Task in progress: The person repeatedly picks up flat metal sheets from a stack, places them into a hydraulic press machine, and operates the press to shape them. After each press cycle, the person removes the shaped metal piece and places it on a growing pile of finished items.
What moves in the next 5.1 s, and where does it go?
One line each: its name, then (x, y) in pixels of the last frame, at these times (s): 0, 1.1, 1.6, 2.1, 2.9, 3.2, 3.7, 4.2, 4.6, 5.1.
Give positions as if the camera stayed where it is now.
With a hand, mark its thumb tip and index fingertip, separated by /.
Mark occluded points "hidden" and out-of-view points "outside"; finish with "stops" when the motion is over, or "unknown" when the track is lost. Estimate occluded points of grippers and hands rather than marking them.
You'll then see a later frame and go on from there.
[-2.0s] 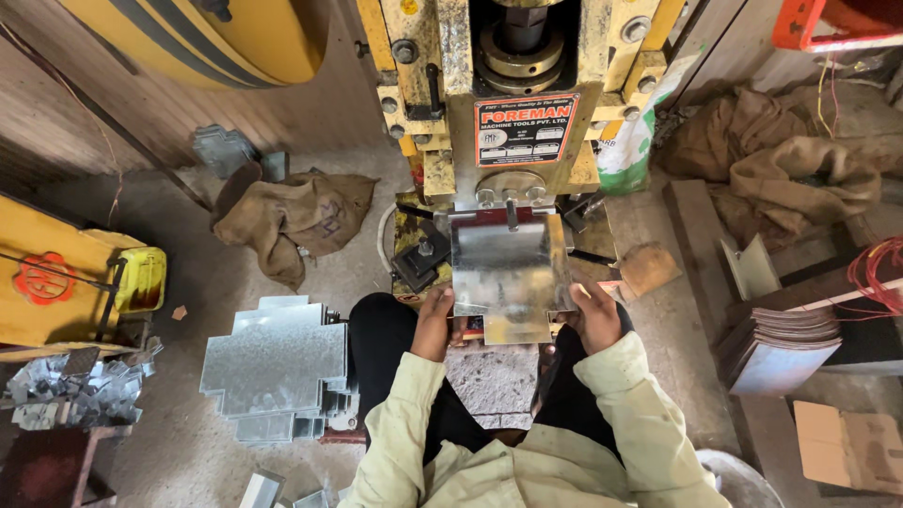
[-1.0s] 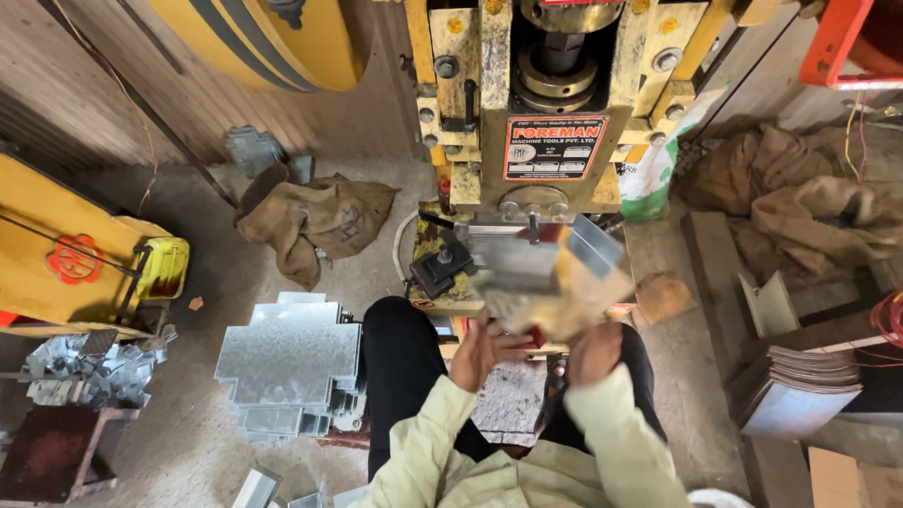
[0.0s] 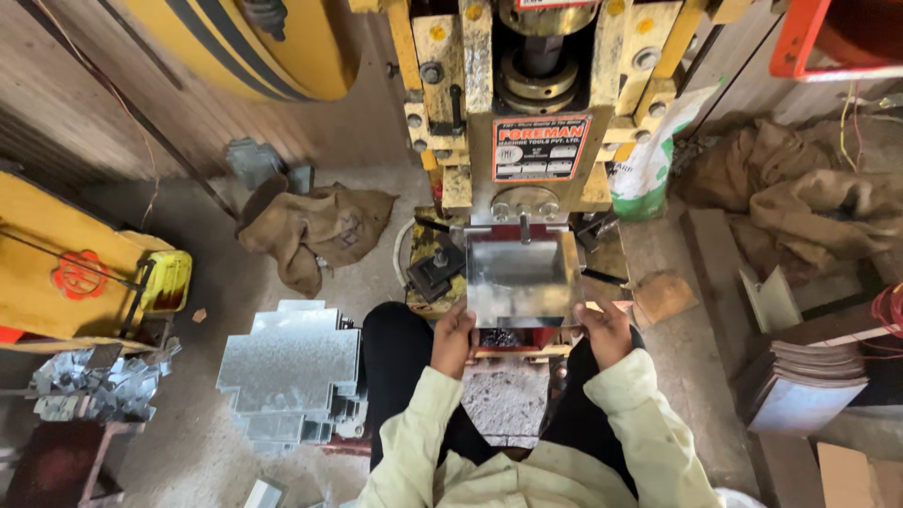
notched galvanized metal sheet: (522, 278) (546, 269) (519, 264) (520, 264) (541, 315) (529, 266) (522, 249) (522, 243) (520, 267) (396, 367)
left hand: (471, 311)/(478, 294) (487, 311)/(505, 308) (477, 298)/(472, 278) (505, 338)/(516, 336) (495, 306)/(506, 318) (460, 286)/(484, 283) (480, 276)/(469, 249) (488, 275)/(457, 252) (498, 317)/(456, 270) (501, 374)/(493, 348)
right hand: (579, 306)/(580, 285) (589, 290)/(588, 275) (534, 305)/(526, 309) (534, 304)/(530, 308) (623, 289)/(567, 279) (564, 285)/(584, 253) (546, 276)/(574, 238) (543, 274)/(585, 238) (571, 283)/(567, 256) (460, 370)/(453, 353)

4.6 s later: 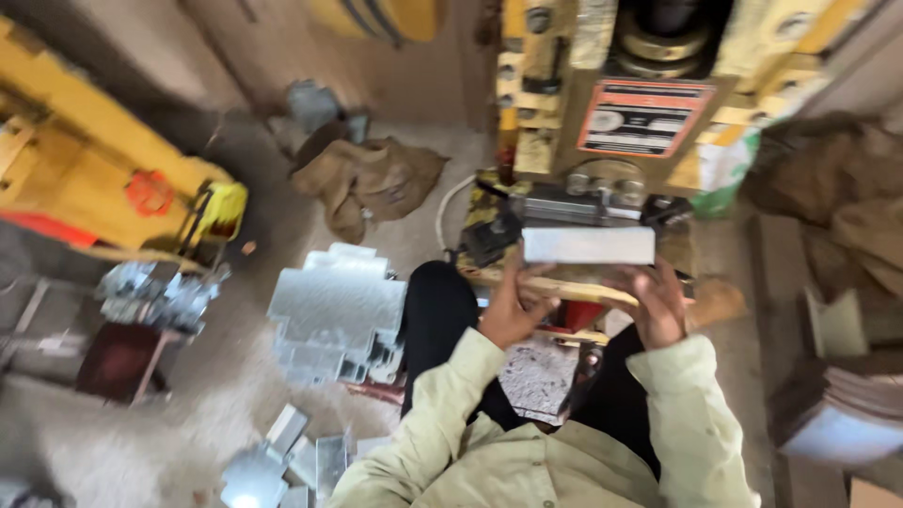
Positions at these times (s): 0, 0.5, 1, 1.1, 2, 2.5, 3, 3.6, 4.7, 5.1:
notched galvanized metal sheet: (587, 254) (440, 326) hidden hidden hidden hidden hidden hidden hidden hidden
notched galvanized metal sheet: (336, 305) (336, 305) (336, 305) (316, 295) (345, 276) (543, 308) (588, 288) (592, 279) (637, 271) (604, 276)
left hand: (554, 300)/(521, 243) (538, 356)/(535, 329) (397, 235)/(384, 221) (387, 242)/(368, 219) (349, 327)/(338, 318) (479, 319)/(478, 308) (526, 301)/(533, 285) (512, 279)/(537, 278) (553, 305)/(584, 289) (553, 302)/(548, 288)
right hand: (642, 282)/(641, 253) (506, 343)/(500, 324) (468, 387)/(449, 382) (485, 376)/(468, 370) (549, 349)/(535, 338) (638, 369)/(610, 342) (647, 335)/(654, 308) (683, 315)/(656, 296) (603, 363)/(576, 350) (679, 329)/(702, 308)

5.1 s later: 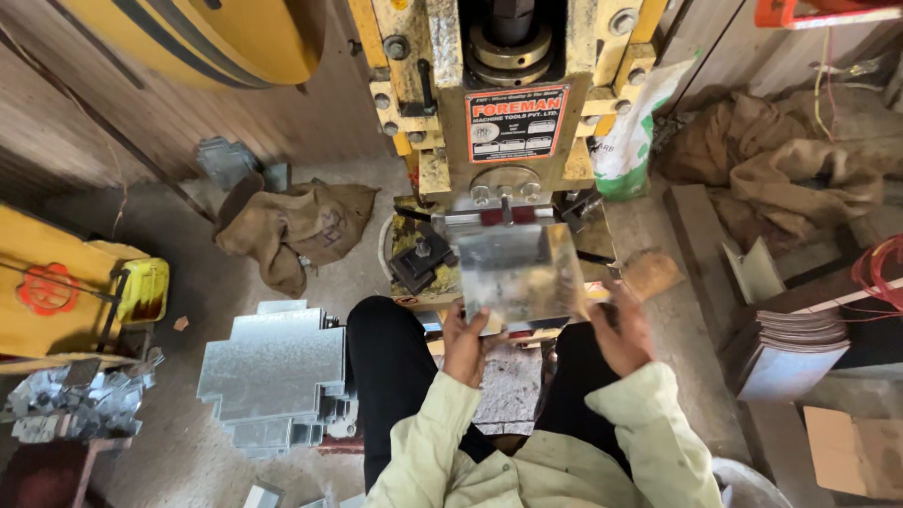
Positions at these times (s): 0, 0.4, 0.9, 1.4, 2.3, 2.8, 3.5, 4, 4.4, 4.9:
notched galvanized metal sheet: (519, 275) (512, 271) (510, 267) (509, 257) (503, 263) (506, 238) (519, 325) (504, 251) (505, 243) (506, 236)
left hand: (483, 312)/(477, 300) (462, 316)/(459, 300) (451, 305)/(465, 295) (430, 304)/(477, 290) (465, 318)/(459, 293) (496, 325)/(506, 309) (444, 284)/(477, 291) (465, 292)/(451, 268) (463, 279)/(450, 258) (460, 268)/(439, 274)
right hand: (596, 304)/(609, 279) (580, 311)/(577, 291) (593, 289)/(571, 282) (566, 255)/(558, 251) (532, 300)/(527, 306) (557, 294)/(538, 302) (583, 279)/(559, 254) (534, 283)/(554, 249) (538, 273)/(569, 243) (539, 265)/(567, 238)

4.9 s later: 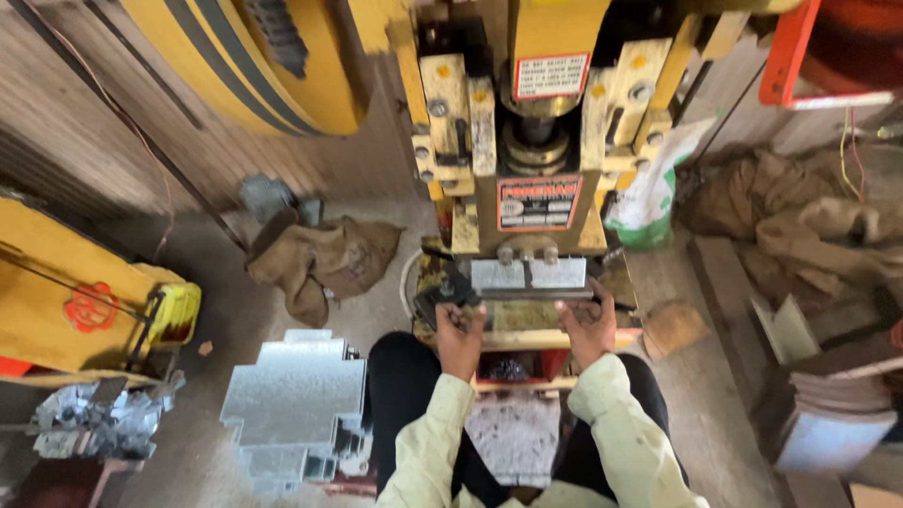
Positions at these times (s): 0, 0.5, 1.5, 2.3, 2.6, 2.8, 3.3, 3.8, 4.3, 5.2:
notched galvanized metal sheet: (529, 278) (537, 327) hidden hidden hidden hidden hidden hidden hidden hidden
notched galvanized metal sheet: (292, 394) (292, 394) (292, 394) (300, 395) (294, 398) (291, 391) (294, 393) (300, 401) (277, 423) (382, 385)
left hand: (483, 306)/(462, 311) (494, 376)/(476, 344) (343, 328)/(327, 310) (298, 440)/(298, 460) (277, 442)/(275, 451) (288, 385)/(266, 376) (290, 396)/(254, 390) (242, 419)/(229, 438) (205, 461)/(218, 479) (326, 409)/(320, 404)
right hand: (560, 308)/(589, 283) (581, 336)/(587, 330) (439, 449)/(424, 451) (490, 400)/(475, 401) (495, 397)/(481, 397) (496, 399)/(484, 395) (513, 394)/(506, 395) (504, 392)/(492, 394) (507, 390)/(498, 393) (511, 413)/(499, 393)

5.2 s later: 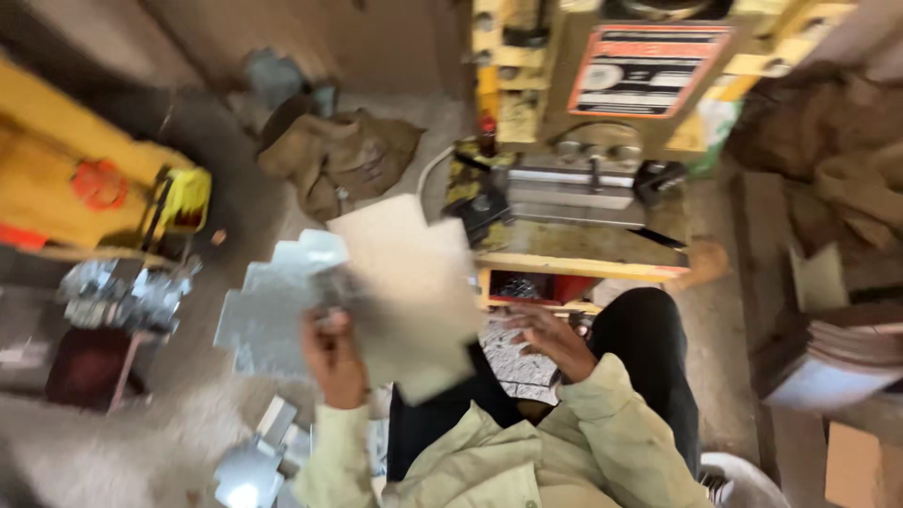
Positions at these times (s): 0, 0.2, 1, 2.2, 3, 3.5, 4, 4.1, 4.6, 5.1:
notched galvanized metal sheet: (402, 296) (530, 290) (582, 250) (582, 240) (572, 235) (582, 197) (609, 229) (576, 216) (566, 223) (569, 204)
left hand: (341, 314)/(333, 307) (468, 274)/(473, 266) (521, 272)/(519, 254) (529, 275)/(570, 272) (511, 265)/(520, 259) (480, 248)/(519, 249) (529, 257)/(547, 250) (525, 250)/(525, 241) (520, 266)/(530, 268) (568, 220)/(575, 248)
right hand: (532, 335)/(520, 314) (574, 351)/(565, 335) (640, 287)/(648, 258) (560, 375)/(537, 371) (637, 278)/(638, 252) (682, 255)/(651, 244) (621, 263)/(628, 247) (597, 269)/(594, 262) (581, 266)/(572, 268) (602, 271)/(577, 276)

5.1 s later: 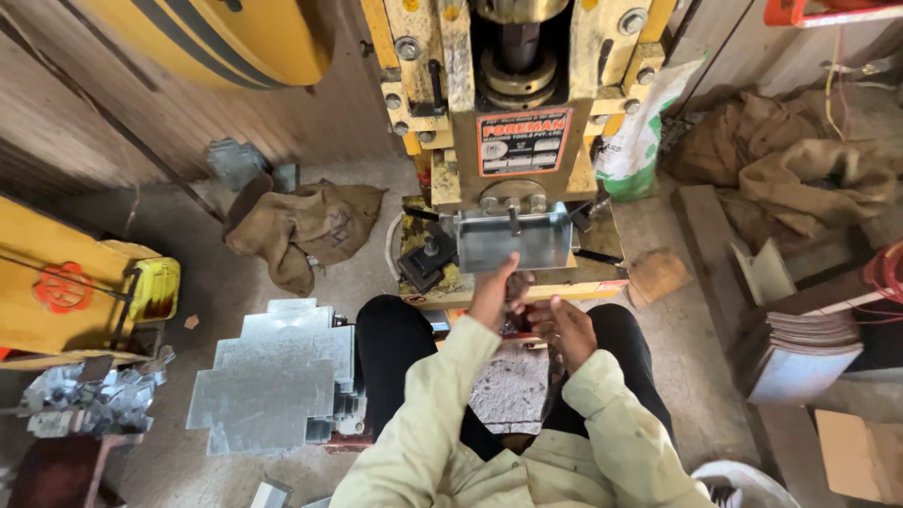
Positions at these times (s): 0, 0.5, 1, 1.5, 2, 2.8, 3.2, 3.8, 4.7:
notched galvanized metal sheet: (515, 241) (529, 298) (527, 261) (520, 240) (523, 242) (411, 319) hidden hidden hidden
notched galvanized metal sheet: (261, 397) (261, 397) (261, 397) (261, 397) (261, 397) (253, 382) (264, 381) (442, 336) (527, 277)
left hand: (514, 257)/(526, 281) (467, 303)/(480, 311) (478, 320)/(475, 284) (474, 274)/(464, 251) (480, 278)/(454, 259) (307, 413)/(293, 427) (280, 424)/(291, 437) (392, 377)/(391, 361) (461, 295)/(474, 289)
right hand: (559, 299)/(538, 307) (601, 269)/(558, 257) (566, 296)/(576, 279) (557, 268)/(574, 244) (555, 270)/(586, 241) (451, 329)/(468, 296) (359, 500)/(343, 498) (552, 378)/(521, 346) (597, 295)/(586, 278)

